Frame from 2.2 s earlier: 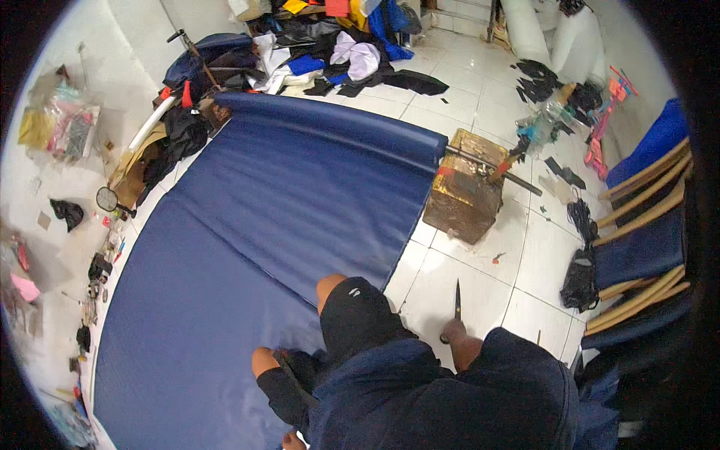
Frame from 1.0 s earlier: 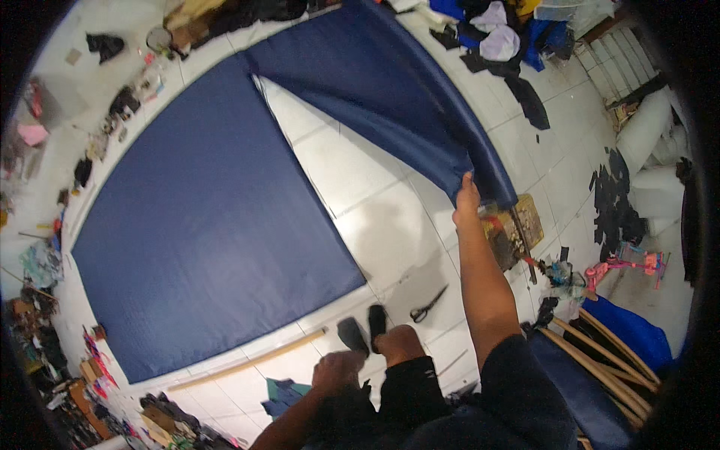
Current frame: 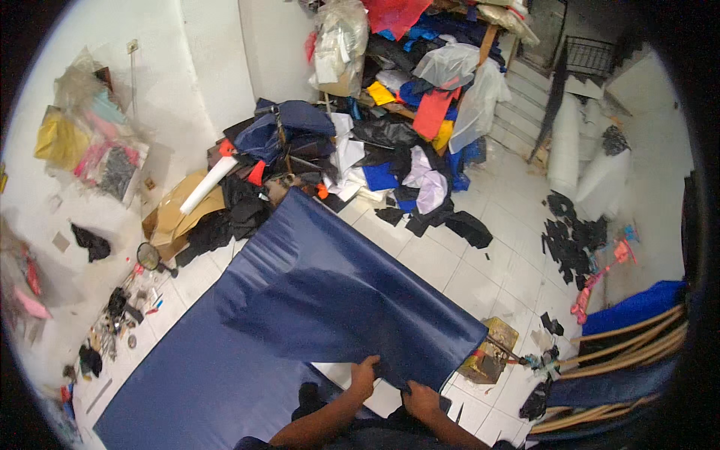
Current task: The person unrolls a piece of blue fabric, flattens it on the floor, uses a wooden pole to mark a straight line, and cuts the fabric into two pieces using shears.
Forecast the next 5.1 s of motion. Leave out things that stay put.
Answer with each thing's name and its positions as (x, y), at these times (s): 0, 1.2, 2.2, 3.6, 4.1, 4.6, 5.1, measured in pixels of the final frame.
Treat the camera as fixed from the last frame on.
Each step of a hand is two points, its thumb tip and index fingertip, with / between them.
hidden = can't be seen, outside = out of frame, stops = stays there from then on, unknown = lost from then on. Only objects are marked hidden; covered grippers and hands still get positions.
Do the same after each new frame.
blue fabric sheet on a roll: (343, 292) (220, 413) outside hidden hidden hidden hidden
left hand: (372, 365)/(370, 355) (194, 421)/(202, 417) outside unknown
right hand: (401, 399)/(409, 383) outside unknown

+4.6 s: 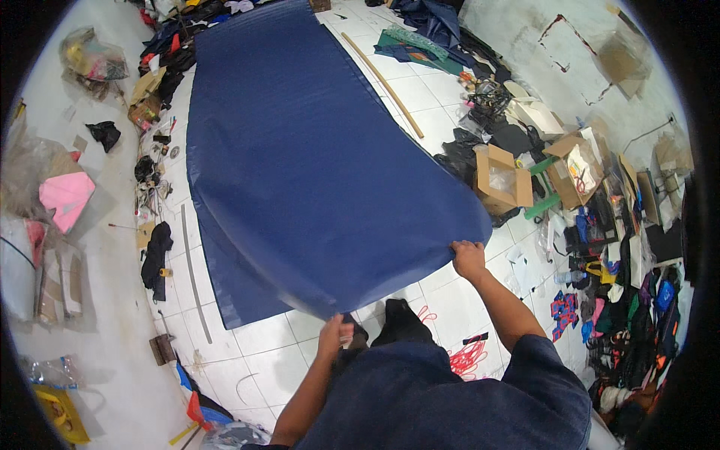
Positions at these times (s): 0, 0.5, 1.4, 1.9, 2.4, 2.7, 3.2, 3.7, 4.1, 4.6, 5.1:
blue fabric sheet on a roll: (315, 163) (327, 190) (339, 203) (331, 198) (326, 201) (326, 189) (322, 189) (316, 188) (335, 210) (336, 211) (334, 205)
round red can weight: (364, 276) (364, 276) (364, 276) (364, 276) (364, 276) (364, 276) (359, 276) (361, 276) (372, 307) stops
left hand: (338, 316)/(346, 322) (346, 371)/(346, 367) (287, 289)/(278, 294) (314, 295)/(301, 281) (294, 295)/(278, 296) (281, 305)/(269, 318) (278, 304)/(268, 315) (280, 301)/(273, 309) (268, 307)/(258, 309) (273, 308)/(275, 308) (269, 311)/(269, 308)
right hand: (458, 255)/(451, 247) (426, 235)/(424, 228) (428, 240)/(428, 232) (422, 248)/(420, 239) (423, 259)/(427, 262) (377, 275)/(384, 271) (361, 280)/(365, 269) (360, 276)/(366, 270) (372, 311)/(373, 302) (375, 288)/(377, 286) (421, 257)/(421, 264)

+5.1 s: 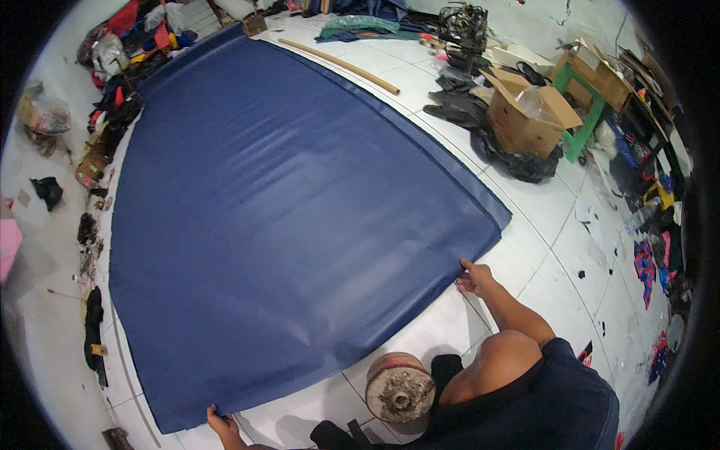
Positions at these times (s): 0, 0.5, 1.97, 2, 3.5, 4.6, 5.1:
blue fabric sheet on a roll: (276, 197) (268, 199) (315, 207) (315, 208) (304, 259) (224, 282) (233, 274)
left hand: (211, 403)/(211, 399) (167, 381)/(167, 378) (219, 393)/(217, 396) (218, 393)/(218, 397) (227, 396)/(228, 398) (160, 402)/(149, 406) (197, 416)/(197, 424)
right hand: (461, 259)/(462, 272) (448, 165)/(450, 166) (487, 228)/(492, 237) (487, 229)/(491, 237) (408, 312)/(403, 292) (423, 302)/(413, 283) (422, 302)/(413, 284)

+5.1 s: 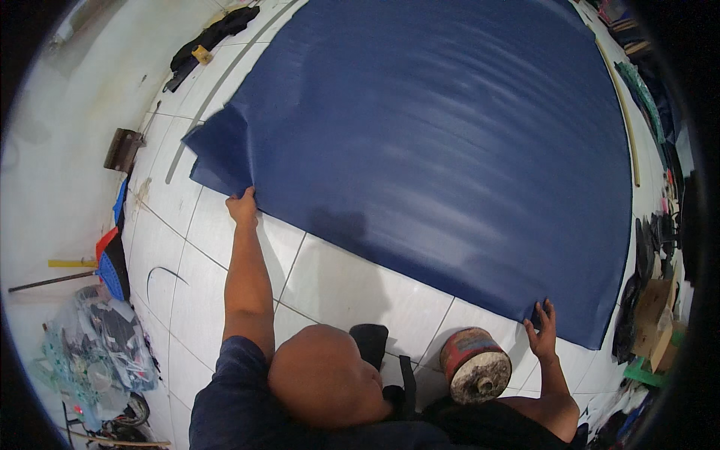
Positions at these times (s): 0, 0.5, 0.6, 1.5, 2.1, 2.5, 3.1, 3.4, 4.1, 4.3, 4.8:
blue fabric sheet on a roll: (439, 124) (433, 121) (450, 119) (438, 52) stops
round red can weight: (475, 367) (475, 367) (475, 367) (475, 367) (501, 340) (531, 296) (529, 285) stops
left hand: (250, 189)/(237, 195) (246, 188)/(232, 200) (251, 188)/(230, 198) (379, 268)/(391, 247) (383, 265)/(393, 240) (372, 273)/(381, 250) (607, 294)/(592, 288) (577, 347)/(551, 329) unknown
right hand: (529, 323)/(539, 305) (524, 321)/(536, 303) (522, 322)/(536, 304) (493, 358)/(507, 337) (508, 355)/(521, 347) (536, 312)/(549, 311) (520, 388)/(535, 361) outside/(576, 449) (637, 396)/(632, 406) (663, 330)/(658, 338) unknown

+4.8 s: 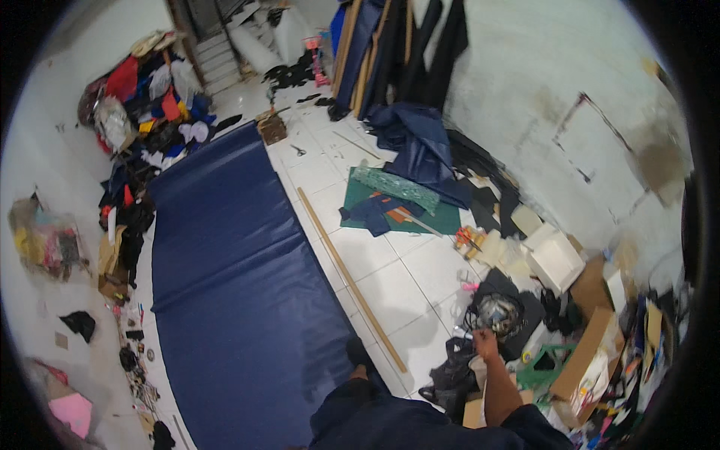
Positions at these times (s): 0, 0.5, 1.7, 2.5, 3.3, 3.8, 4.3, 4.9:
blue fabric sheet on a roll: (242, 309) (242, 309) (242, 309) (242, 309) (239, 193) (249, 198) (260, 199) (262, 206)
left hand: (307, 421)/(301, 420) (281, 238)/(278, 243) (267, 147)/(267, 152) (318, 165)/(323, 167) (296, 207)/(291, 214) (299, 210)/(295, 216) (305, 222)/(308, 233) (302, 220)/(305, 228)
right hand: (472, 339)/(473, 342) (444, 343)/(444, 347) (298, 131)/(297, 133) (300, 100)/(311, 98) (263, 169)/(257, 172) (263, 162)/(256, 162) (284, 167)/(280, 170) (284, 168)/(280, 171)

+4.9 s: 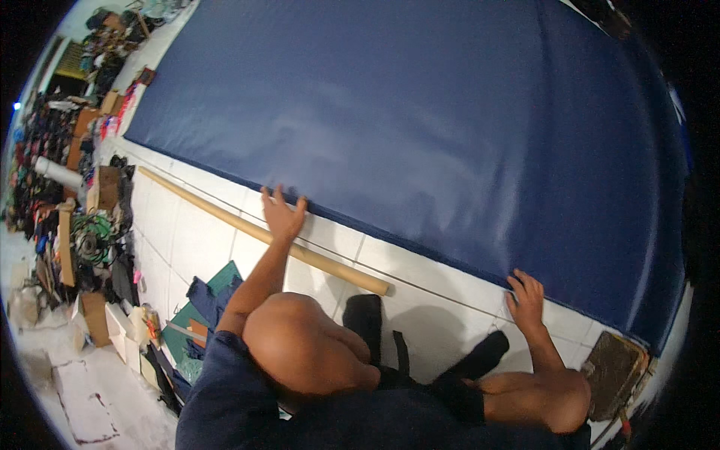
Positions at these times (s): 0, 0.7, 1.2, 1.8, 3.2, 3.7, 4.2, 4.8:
blue fabric sheet on a roll: (388, 118) (449, 115) (418, 72) stops
long tan pole: (257, 232) (257, 232) (257, 232) (233, 198) (520, 72) (565, 97) (347, 82) (265, 237)
left hand: (304, 198)/(279, 185) (330, 210)/(313, 180) (329, 205)/(314, 182) (254, 187)/(248, 199) (306, 187)/(277, 179) (304, 200)/(275, 191) (310, 199)/(280, 190) (267, 224)/(253, 235)
right hand: (511, 295)/(512, 279) (518, 299)/(525, 278) (484, 302)/(492, 272) (490, 249)/(486, 204) (529, 234)/(547, 225) (539, 247)/(555, 243) (453, 211)/(463, 181) (376, 296)/(373, 267)

